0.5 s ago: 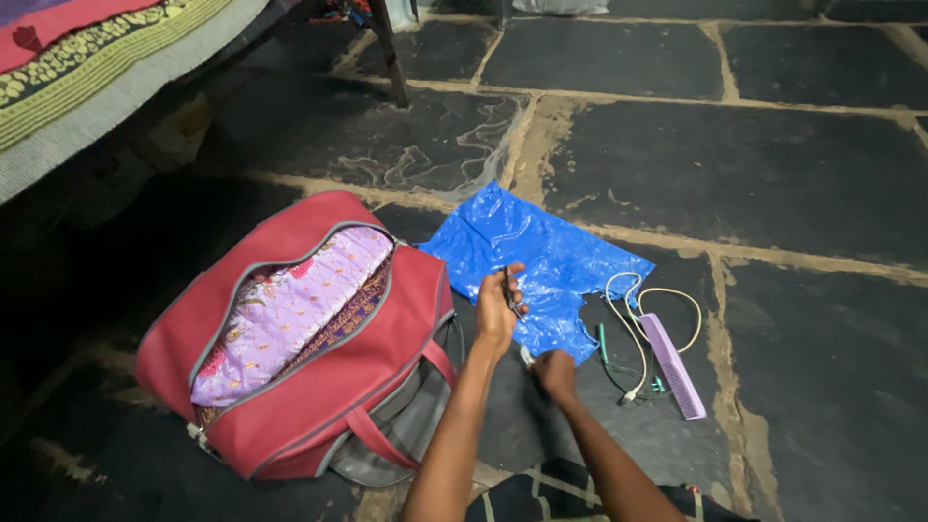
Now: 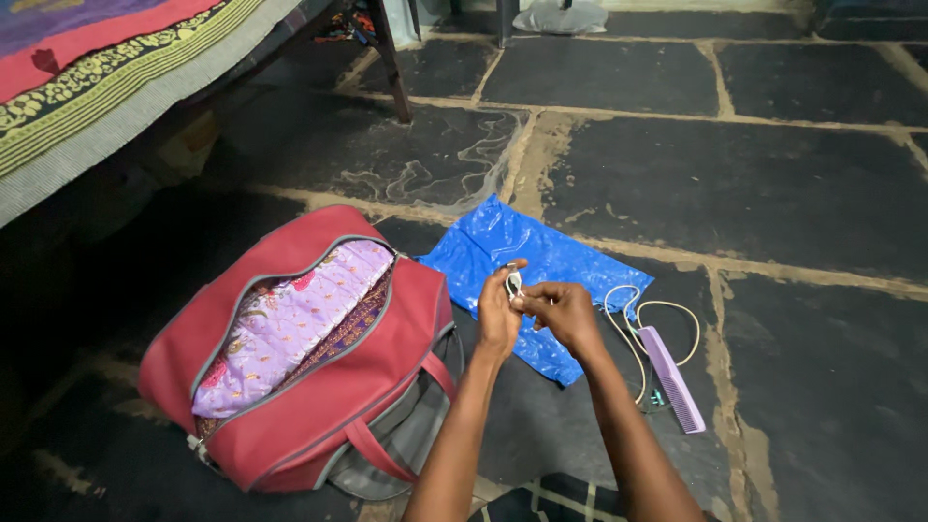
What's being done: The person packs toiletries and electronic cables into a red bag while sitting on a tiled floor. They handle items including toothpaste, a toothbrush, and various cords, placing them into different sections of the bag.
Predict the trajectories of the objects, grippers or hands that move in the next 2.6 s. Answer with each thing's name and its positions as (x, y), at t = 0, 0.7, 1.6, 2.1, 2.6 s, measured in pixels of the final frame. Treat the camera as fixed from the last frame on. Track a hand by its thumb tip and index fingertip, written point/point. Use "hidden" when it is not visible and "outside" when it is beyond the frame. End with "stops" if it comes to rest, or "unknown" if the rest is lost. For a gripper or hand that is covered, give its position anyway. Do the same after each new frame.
small coiled white cable: (513, 286) (508, 283) (526, 271) (539, 257) (545, 251)
small dark cord bundle: (518, 304) (529, 294) (530, 300) (529, 292) (522, 268)
left hand: (500, 271)/(522, 263) (510, 262)/(522, 269) (529, 267)/(543, 258) (539, 268)/(543, 245) (538, 265)/(534, 247)
right hand: (519, 301)/(520, 298) (545, 274)/(547, 273) (559, 263)/(563, 253) (555, 262)/(556, 249) (571, 254)/(587, 236)

